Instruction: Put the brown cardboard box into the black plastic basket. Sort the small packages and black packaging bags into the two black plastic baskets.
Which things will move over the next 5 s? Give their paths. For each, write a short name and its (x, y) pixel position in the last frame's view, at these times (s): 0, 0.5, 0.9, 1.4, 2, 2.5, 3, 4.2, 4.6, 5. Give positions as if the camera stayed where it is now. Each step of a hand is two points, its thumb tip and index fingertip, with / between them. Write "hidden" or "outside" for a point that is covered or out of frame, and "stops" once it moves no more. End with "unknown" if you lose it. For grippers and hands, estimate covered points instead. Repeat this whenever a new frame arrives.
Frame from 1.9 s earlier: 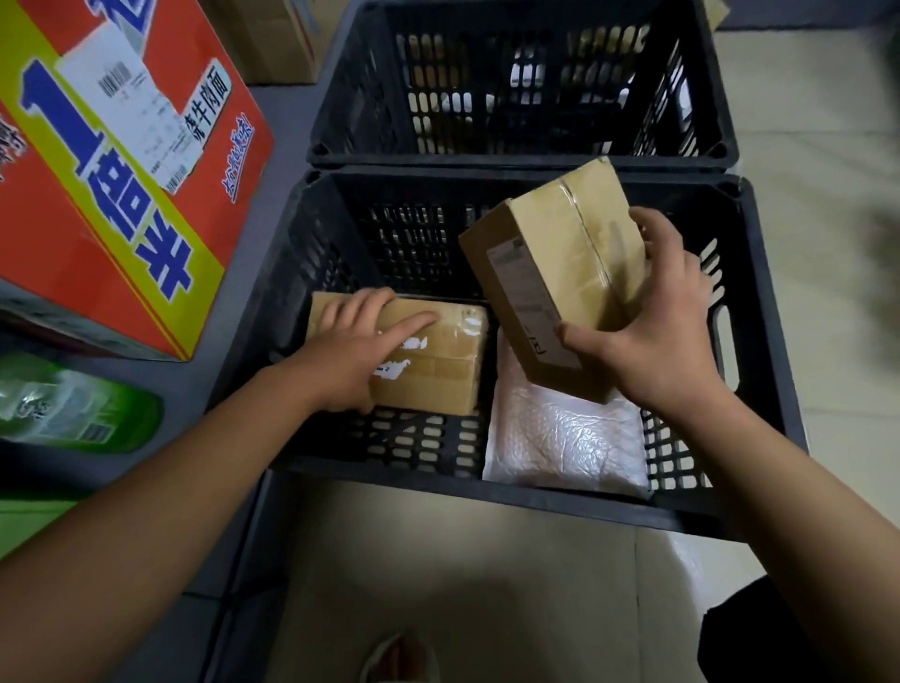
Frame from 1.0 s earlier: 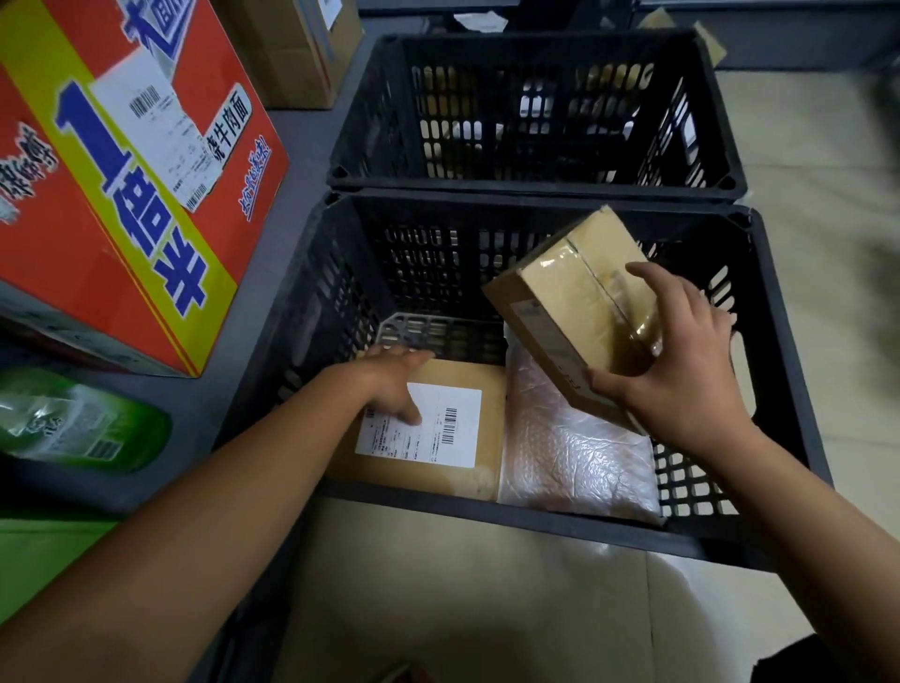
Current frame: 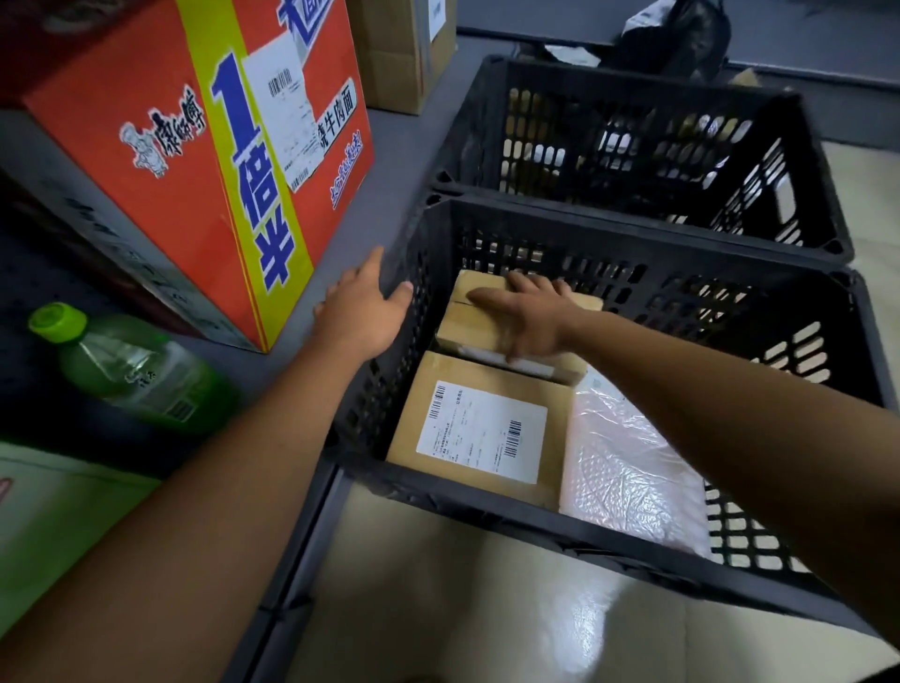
narrow taped brown cardboard box: (509, 324) (490, 329) (492, 329) (504, 328) stops
small brown box with white label: hidden hidden hidden hidden (710, 105) (710, 105) (710, 105) (710, 105) (710, 105) (696, 124)
left hand: (409, 280)/(375, 246) (412, 281)/(380, 249) (411, 280)/(382, 249) (522, 249)/(436, 212) unknown
right hand: (505, 359)/(472, 288) (474, 366)/(460, 304) (477, 350)/(466, 309) outside/(858, 339) unknown

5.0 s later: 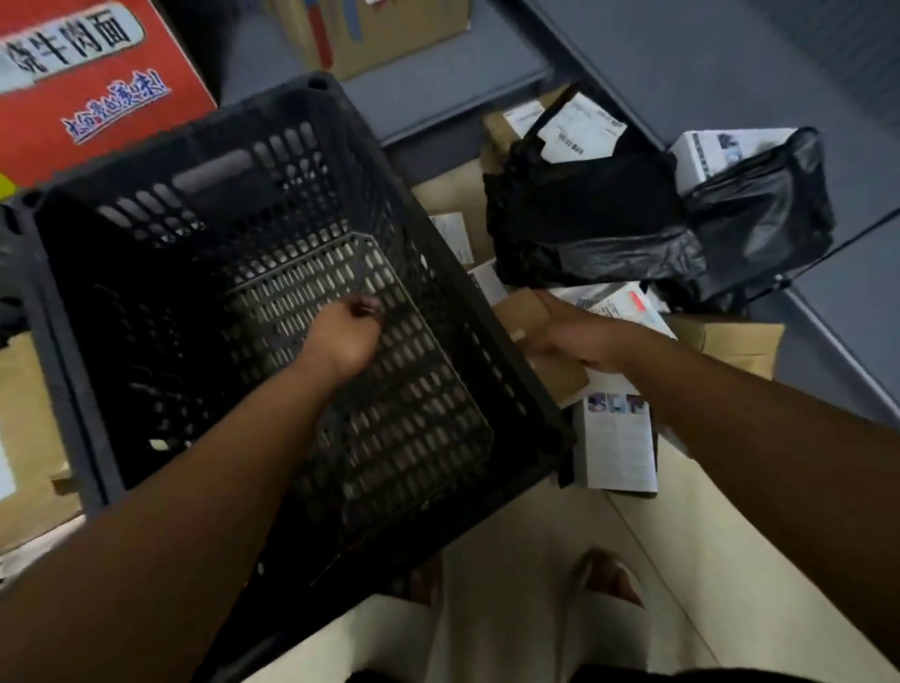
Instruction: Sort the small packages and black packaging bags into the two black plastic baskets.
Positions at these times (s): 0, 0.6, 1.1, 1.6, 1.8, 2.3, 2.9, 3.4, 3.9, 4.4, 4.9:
small brown box with white label: (540, 346) outside hidden hidden hidden hidden outside outside (121, 527) (143, 498) (100, 545)
left hand: (377, 316)/(389, 316) outside unknown
right hand: (509, 357)/(513, 303) outside unknown

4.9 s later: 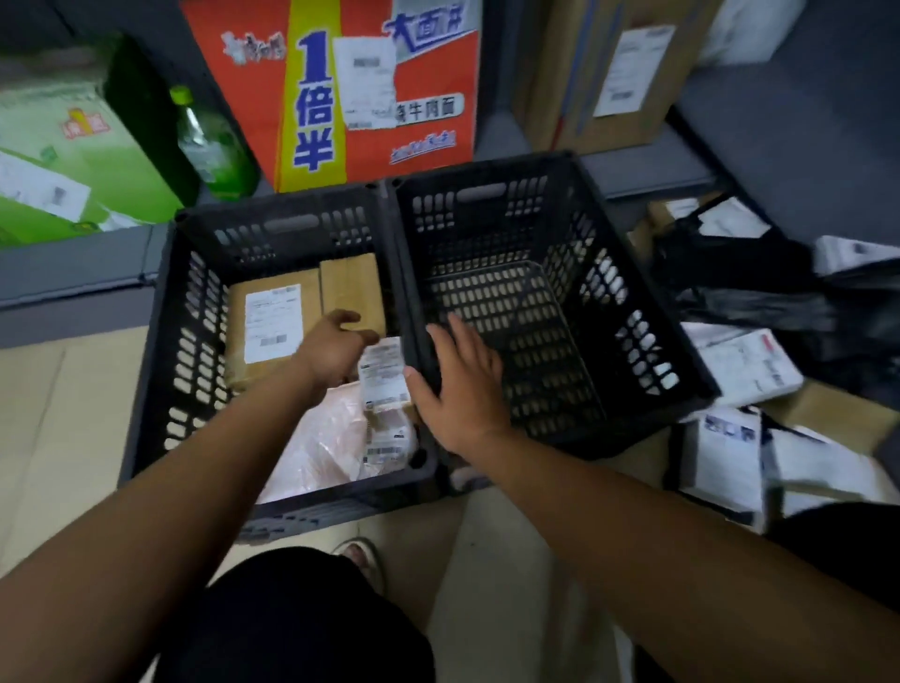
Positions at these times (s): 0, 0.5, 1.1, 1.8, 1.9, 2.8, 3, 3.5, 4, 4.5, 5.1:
white box with shipping label: (742, 369) (742, 369) (742, 369) (790, 374) (828, 366) outside outside (748, 236) (484, 204) (494, 263) (456, 305)
left hand: (377, 336)/(365, 320) (718, 351)/(687, 327) (723, 374)/(669, 389) (723, 375)/(672, 385) (738, 372)/(670, 368) outside unknown
right hand: (408, 365)/(431, 322) outside (813, 424)/(846, 430) (796, 380)/(875, 360) (843, 372)/outside unknown

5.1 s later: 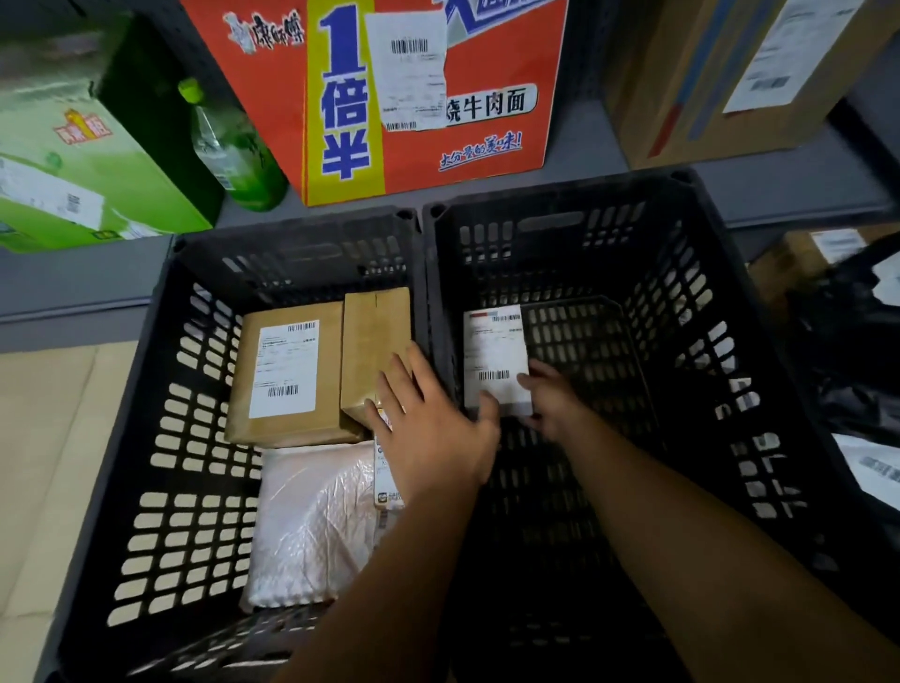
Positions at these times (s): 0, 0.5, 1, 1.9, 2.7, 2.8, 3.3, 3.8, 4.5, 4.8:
black plastic mailer bag with label: (851, 359) (851, 359) (851, 359) (851, 359) (851, 359) (886, 362) outside (571, 292) (464, 579) (510, 611)
left hand: (481, 386)/(401, 339) (481, 387)/(401, 337) (476, 388)/(401, 340) outside/(846, 451) outside/(859, 476) outside/(853, 475) (881, 523)/(803, 443) (479, 509)/(524, 445) outside/(455, 630) (478, 662)/(515, 526)
right hand: (516, 379)/(521, 363) (511, 389)/(502, 364) (515, 351)/(495, 369) outside outside outside outside (785, 409)/(704, 336) outside/(454, 591) outside/(552, 631)

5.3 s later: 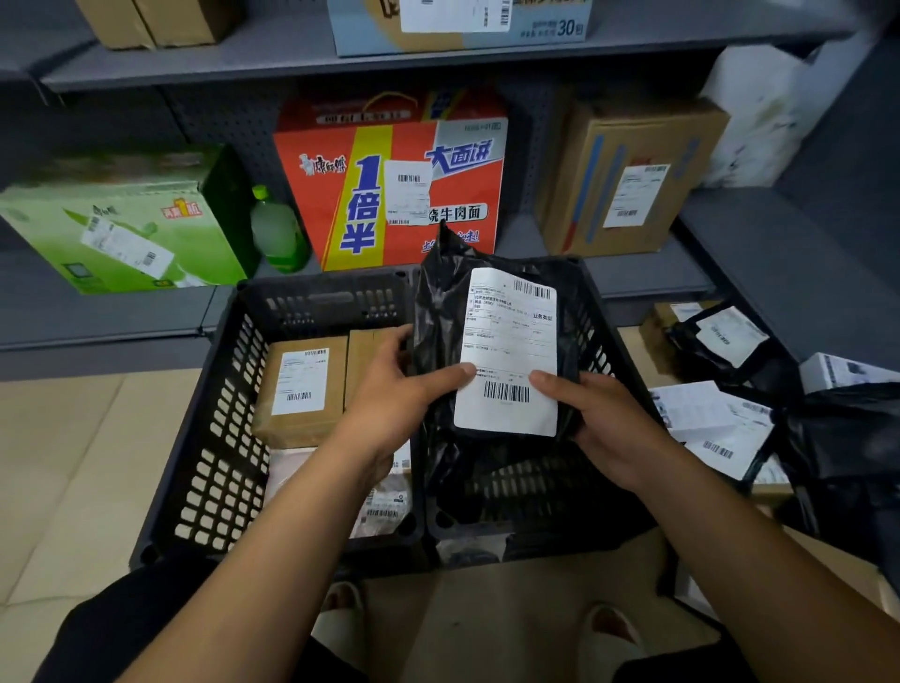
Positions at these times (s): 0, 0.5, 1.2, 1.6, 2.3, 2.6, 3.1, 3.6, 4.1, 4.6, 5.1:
black plastic mailer bag with label: (499, 359) (493, 360) (556, 304) (482, 360) (443, 329) (507, 364) (518, 366) (585, 338) (565, 410) (514, 373) (510, 379)
left hand: (474, 368)/(431, 327) (451, 375)/(443, 335) (415, 365)/(414, 332) (443, 381)/(445, 349) (412, 360)/(401, 318) (466, 392)/(462, 347) (465, 382)/(465, 351) (424, 362)/(406, 335) (454, 390)/(419, 341) stops
right hand: (530, 380)/(519, 367) (528, 416)/(509, 378) (573, 357)/(565, 332) (533, 392)/(512, 373) (561, 355)/(552, 336) (552, 372)/(543, 342) (561, 373)/(552, 340) (602, 351)/(612, 318) (570, 393)/(583, 383) (526, 366)/(530, 357) (502, 380)/(517, 355)

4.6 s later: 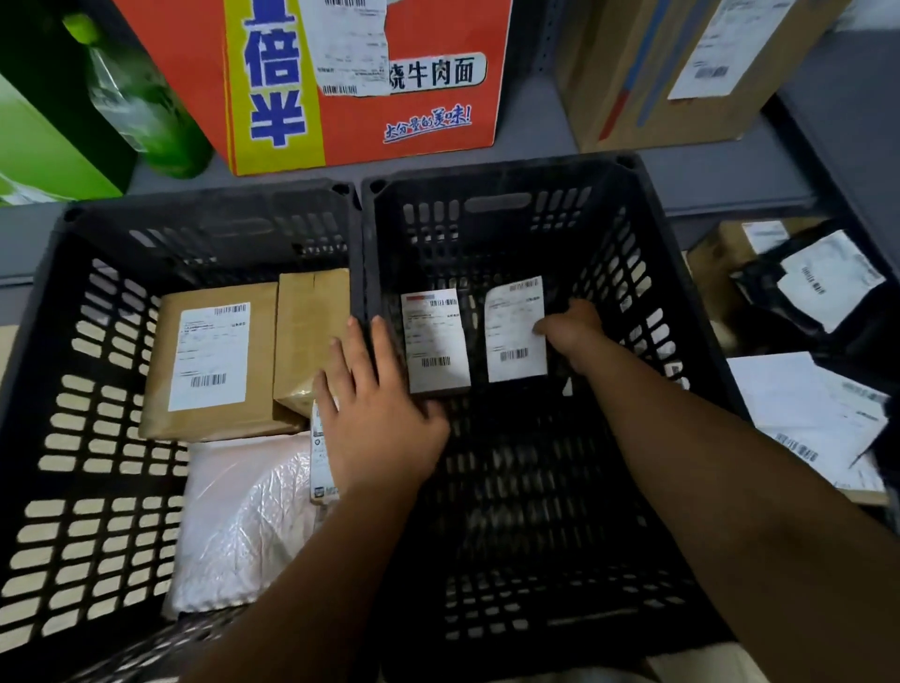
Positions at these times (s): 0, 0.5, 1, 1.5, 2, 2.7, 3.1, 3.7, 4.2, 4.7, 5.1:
black plastic mailer bag with label: (520, 335) (514, 342) (508, 342) (514, 342) (515, 344) (496, 340) (496, 340) (496, 340) (496, 340) (496, 340) hidden
white box with product pictures and label: (776, 390) (776, 390) (776, 390) (776, 390) (776, 390) (776, 390) (776, 390) (724, 394) outside (783, 373) (602, 395)
left hand: (431, 390)/(367, 311) (432, 396)/(372, 315) (427, 404)/(374, 322) (428, 402)/(376, 320) (431, 398)/(374, 318) (459, 397)/(393, 323) outside/(771, 465) (821, 587)/(770, 487) (866, 606)/(800, 483) (524, 387)/(514, 359) (343, 440)/(422, 381)
right hand: (539, 330)/(544, 314) (503, 343)/(524, 304) (495, 338)/(504, 302) (497, 352)/(518, 316) (483, 376)/(507, 343) (889, 378)/(870, 379) (881, 530)/outside (763, 430)/(760, 348) (867, 428)/outside outside/(680, 366) (681, 390)/(473, 443)

